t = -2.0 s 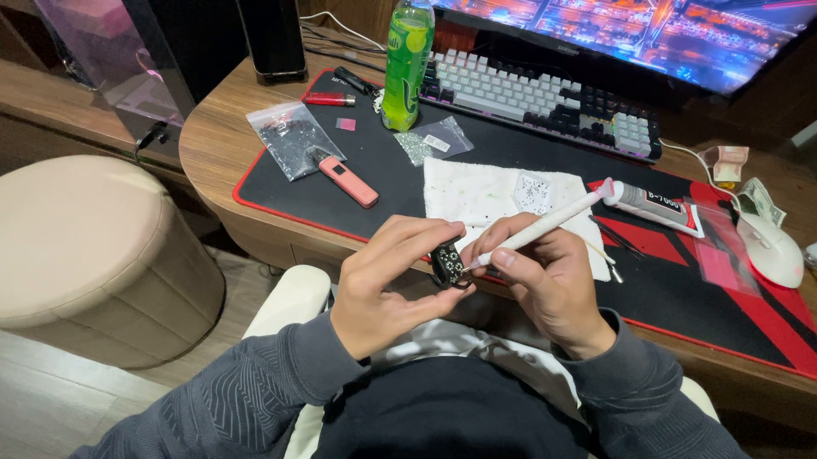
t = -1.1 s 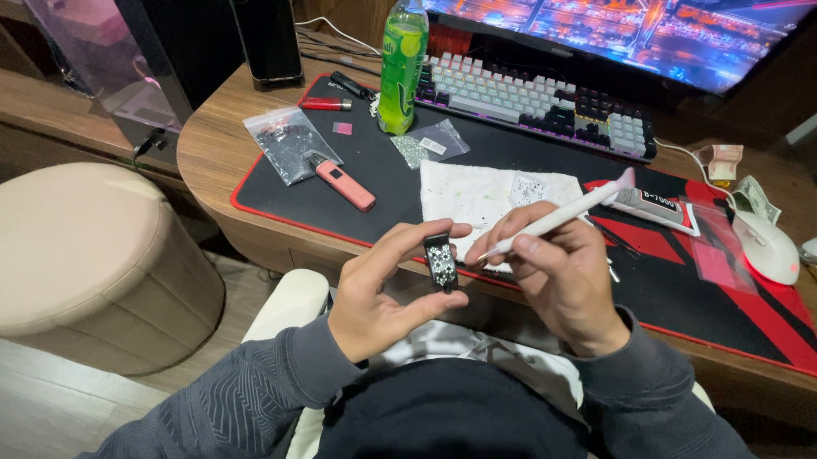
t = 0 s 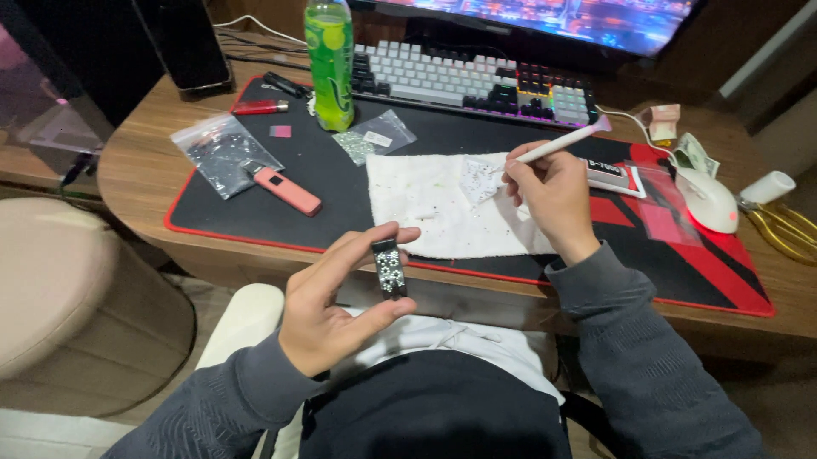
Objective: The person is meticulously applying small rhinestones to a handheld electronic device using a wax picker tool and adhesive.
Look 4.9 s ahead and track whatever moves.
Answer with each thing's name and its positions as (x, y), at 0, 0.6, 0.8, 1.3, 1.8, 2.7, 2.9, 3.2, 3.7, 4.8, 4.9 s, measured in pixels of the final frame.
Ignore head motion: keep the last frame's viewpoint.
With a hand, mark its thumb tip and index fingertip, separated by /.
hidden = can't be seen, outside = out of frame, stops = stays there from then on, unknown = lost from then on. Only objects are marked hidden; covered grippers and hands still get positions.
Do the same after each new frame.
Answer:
white wax picker pen with pink end: (550, 148) (541, 146) (536, 147) (530, 148) (547, 139) (499, 232) (499, 233) (497, 235) (497, 235) (579, 131) (573, 134)
right hand: (511, 164)/(507, 163) (508, 164)/(505, 165) (505, 165)/(503, 167) (503, 168)/(502, 172) (496, 159)/(496, 165) (427, 257)/(423, 253) (425, 257)/(420, 256) (423, 259)/(419, 255) (422, 260)/(421, 255) (532, 142)/(527, 148) (530, 146)/(525, 151)

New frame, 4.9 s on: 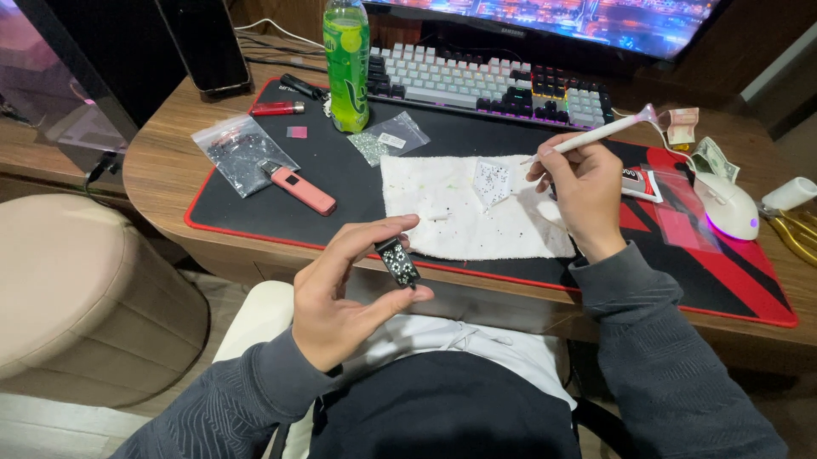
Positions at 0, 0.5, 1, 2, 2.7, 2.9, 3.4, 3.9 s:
white wax picker pen with pink end: (588, 136) (564, 149) (550, 144) (556, 143) (570, 137) (564, 130) (507, 200) (503, 206)
left hand: (432, 293)/(397, 229) (432, 289)/(415, 231) (402, 267)/(418, 226) (420, 276)/(421, 246) (420, 275)/(419, 242) (427, 282)/(420, 255) (424, 280)/(395, 220) (426, 286)/(399, 224)
right hand: (545, 148)/(540, 153) (527, 163)/(524, 168) (518, 163)/(518, 169) (519, 162)/(520, 169) (536, 145)/(531, 155) (523, 143)/(516, 157) (445, 233)/(440, 233) (439, 242)/(440, 245)

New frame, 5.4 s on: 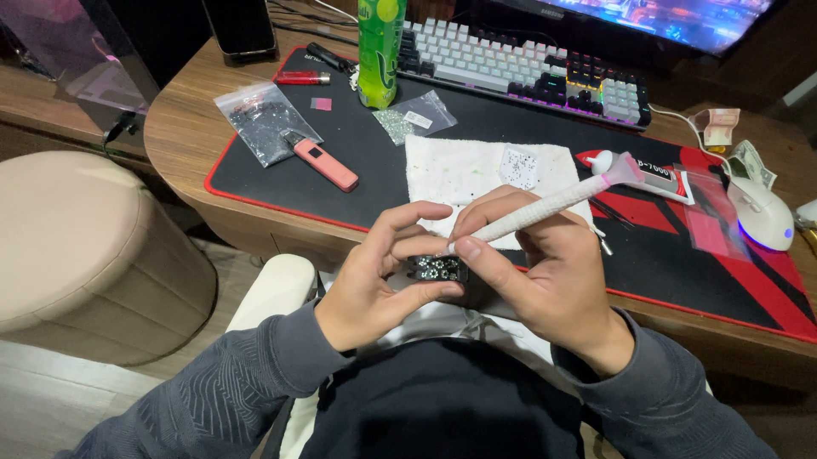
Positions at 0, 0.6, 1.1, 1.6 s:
white wax picker pen with pink end: (539, 210) (530, 222) (524, 223) (523, 225)
right hand: (463, 240)/(461, 239) (453, 258)/(453, 253) stops

